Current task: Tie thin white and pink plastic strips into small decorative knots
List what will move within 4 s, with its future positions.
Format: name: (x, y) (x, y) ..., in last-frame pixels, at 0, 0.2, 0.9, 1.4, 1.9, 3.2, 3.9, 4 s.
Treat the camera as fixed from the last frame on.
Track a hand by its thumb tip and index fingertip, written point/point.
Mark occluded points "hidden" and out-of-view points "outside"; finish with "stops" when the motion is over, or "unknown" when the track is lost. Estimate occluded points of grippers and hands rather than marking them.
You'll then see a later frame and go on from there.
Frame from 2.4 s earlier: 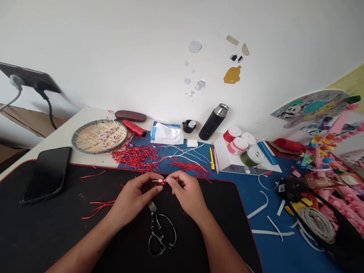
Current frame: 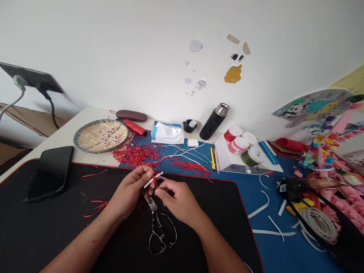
folded white plastic strip: (153, 180) (153, 179) (155, 184) (157, 179) (156, 176) (161, 182) stops
thin pinkish-red plastic strip: (156, 180) (157, 180) (159, 185) (164, 186) (164, 186) (163, 181) stops
left hand: (158, 171)/(153, 178) (157, 171)/(152, 177) (161, 180)/(157, 182) (158, 176)/(158, 177) (162, 178)/(159, 184) (162, 180)/(158, 188) (158, 178)/(154, 187) (159, 177)/(155, 186)
right hand: (157, 190)/(154, 197) (163, 181)/(159, 185) (161, 184)/(158, 181) (162, 183)/(159, 187) (161, 183)/(159, 186) (168, 177)/(168, 186) (169, 173)/(171, 182) (169, 173)/(172, 182)

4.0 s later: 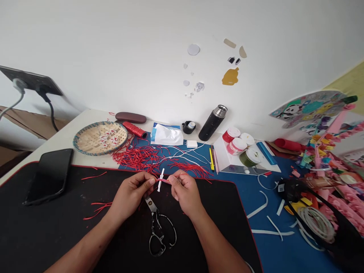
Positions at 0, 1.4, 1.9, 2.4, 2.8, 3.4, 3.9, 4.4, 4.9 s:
thin pinkish-red plastic strip: (164, 180) (161, 183) (163, 184) (165, 184) (164, 182) (161, 182) (160, 181) (165, 181) (158, 185)
left hand: (158, 178)/(154, 187) (165, 185)/(161, 189) (164, 183)/(161, 191) (162, 184)/(161, 189) (163, 183)/(159, 193) (154, 177)/(149, 186) (153, 176)/(152, 186) (155, 180)/(155, 188) (158, 180)/(155, 190)
right hand: (168, 174)/(171, 183) (164, 179)/(166, 186) (166, 177)/(166, 185) (166, 177)/(167, 184) (167, 176)/(168, 184) (166, 176)/(169, 185) (164, 178)/(165, 185) (175, 170)/(171, 172) (163, 182)/(159, 181)

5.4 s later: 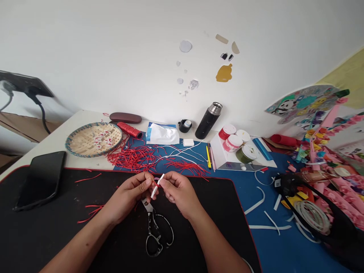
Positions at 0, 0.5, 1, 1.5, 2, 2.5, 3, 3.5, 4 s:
folded white plastic strip: (157, 187) (160, 182) (157, 181) (156, 182) (153, 180) (154, 179) (157, 180) (160, 179) (160, 178)
left hand: (154, 180)/(154, 187) (163, 189)/(158, 194) (160, 184)/(158, 193) (159, 182)/(158, 190) (155, 178)/(153, 188) (155, 178)/(155, 187) (158, 179)/(156, 189) (158, 184)/(157, 184) (159, 185)/(158, 183)
right hand: (159, 179)/(161, 183) (159, 179)/(161, 183) (160, 182)/(159, 185) (158, 183)/(157, 187) (156, 186)/(157, 191) (156, 183)/(157, 186) (157, 182)/(154, 190) (157, 183)/(153, 191) (158, 181)/(156, 186)

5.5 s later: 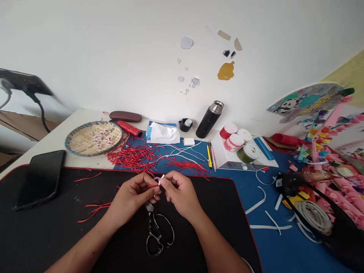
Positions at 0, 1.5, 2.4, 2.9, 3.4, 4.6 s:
left hand: (162, 189)/(157, 189) (159, 184)/(156, 182) (158, 184)/(156, 182) (160, 183)/(156, 182) (160, 181)/(158, 184) (157, 179)/(156, 182)

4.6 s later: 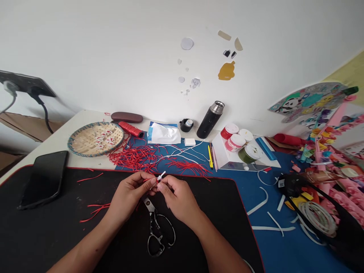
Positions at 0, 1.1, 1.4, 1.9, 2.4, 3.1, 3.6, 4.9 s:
folded white plastic strip: (160, 178) (152, 182) (152, 180) (154, 184) (160, 184) (164, 182) (159, 184) (159, 184)
thin pinkish-red plastic strip: (158, 181) (153, 184) (153, 182) (156, 185) (159, 184) (158, 184) (160, 194) (159, 193)
left hand: (158, 179)/(157, 183) (153, 176)/(150, 182) (153, 176)/(150, 181) (156, 179)/(153, 185) (159, 184)/(160, 188) (163, 186)/(157, 196) (156, 187)/(155, 195) (157, 189)/(156, 198)
right hand: (159, 184)/(156, 188) (154, 188)/(152, 197) (156, 190)/(153, 197) (160, 179)/(158, 185) (160, 180)/(162, 184) (160, 179)/(162, 184) (159, 183)/(159, 184) (158, 184)/(159, 187)

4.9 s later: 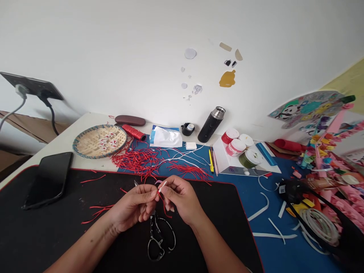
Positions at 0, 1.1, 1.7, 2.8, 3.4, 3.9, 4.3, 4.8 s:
folded white plastic strip: (161, 187) (161, 181) (160, 183) (156, 180) (156, 186) (160, 190) (157, 185) (157, 184)
thin pinkish-red plastic strip: (161, 196) (157, 182) (158, 184) (160, 183) (159, 183) (161, 186) (160, 183) (160, 183)
left hand: (159, 191)/(157, 201) (160, 180)/(153, 193) (159, 181)/(155, 193) (161, 185)/(159, 186) (160, 183)/(156, 188) (164, 189)/(160, 195) (161, 183)/(158, 187) (161, 184)/(158, 187)
right hand: (160, 187)/(161, 190) (163, 182)/(161, 186) (162, 183)/(161, 189) (160, 184)/(160, 190) (163, 179)/(162, 186) stops

